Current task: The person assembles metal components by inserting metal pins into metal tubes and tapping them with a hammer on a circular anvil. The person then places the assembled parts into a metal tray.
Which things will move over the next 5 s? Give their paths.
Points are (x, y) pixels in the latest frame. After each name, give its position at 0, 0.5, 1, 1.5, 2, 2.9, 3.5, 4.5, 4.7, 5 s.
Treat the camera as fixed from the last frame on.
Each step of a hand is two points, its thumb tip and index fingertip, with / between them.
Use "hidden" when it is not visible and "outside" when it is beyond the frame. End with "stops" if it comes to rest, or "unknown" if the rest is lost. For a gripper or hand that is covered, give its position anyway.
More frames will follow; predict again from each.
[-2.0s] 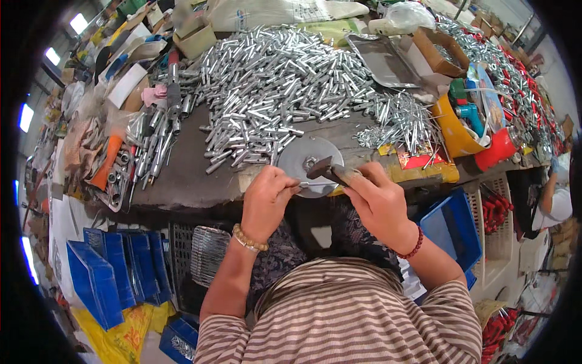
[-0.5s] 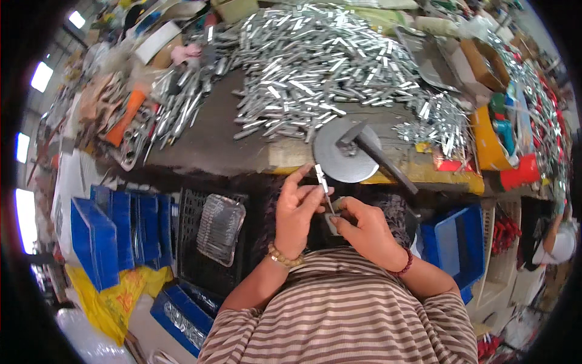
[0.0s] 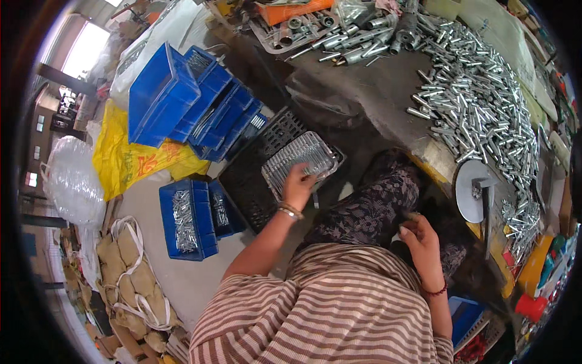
silver metal tube: hidden hidden hidden hidden hidden hidden hidden (498, 194) (488, 172) hidden
left hand: (315, 176)/(309, 165) (266, 171)/(262, 165) (258, 168)/(253, 163) (268, 175)/(264, 165) (266, 145)/(261, 140) (421, 127)/(424, 119) (446, 177)/(455, 170) (446, 180)/(453, 174) (447, 183)/(455, 176) (441, 182)/(447, 172)
right hand: (401, 231)/(405, 215) (398, 233)/(399, 221) (397, 233)/(396, 224) (398, 234)/(397, 225) (398, 233)/(398, 223) (446, 246)/(451, 236) (503, 195)/(504, 188) (500, 199)/(507, 192) (491, 184)/(499, 178) (439, 136)/(441, 134)

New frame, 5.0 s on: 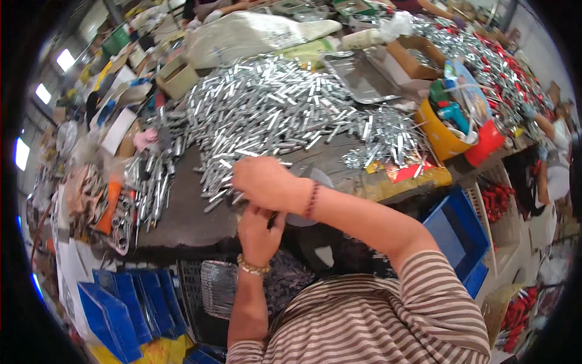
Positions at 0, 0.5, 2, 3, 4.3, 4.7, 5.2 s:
right hand: (249, 190)/(250, 186) (324, 169)/(327, 163) (323, 209)/(323, 205) (315, 215)/(310, 210) (359, 182)/(362, 179) (309, 210)/(307, 205) (306, 208)/(302, 204)

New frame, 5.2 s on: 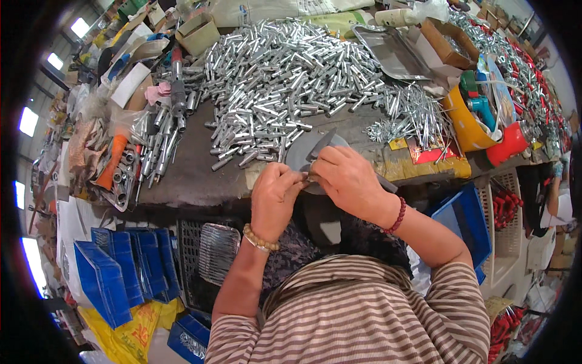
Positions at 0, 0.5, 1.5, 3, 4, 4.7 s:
hammer with dark handle: (330, 146) (330, 146) (351, 160) stops
silver metal tube: (303, 179) (303, 179) (307, 180) (305, 187) (213, 254) hidden
thin metal pin: hidden hidden (336, 177) (318, 210) hidden hidden
left hand: (302, 184)/(300, 177) (305, 187)/(302, 179) (303, 184)/(304, 174) (301, 197)/(284, 176) (217, 250)/(206, 250) (207, 248)/(195, 246)
right hand: (320, 179)/(317, 173) (319, 184)/(318, 177) (363, 171)/(357, 153) (324, 228)/(322, 224) (317, 239)/(308, 228) (312, 244)/(307, 237)

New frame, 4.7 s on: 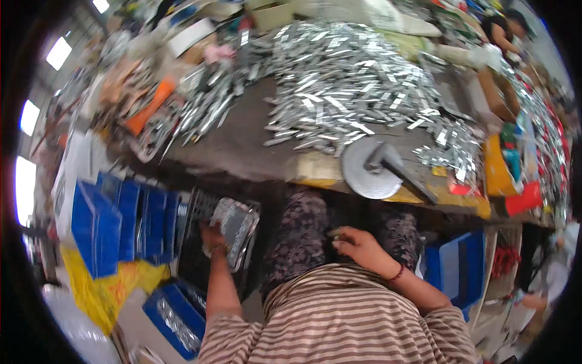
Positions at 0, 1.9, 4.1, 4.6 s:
left hand: (214, 222)/(203, 217) (263, 145)/(248, 127) unknown
right hand: (333, 245)/(329, 237) (343, 19)/(351, 6) unknown

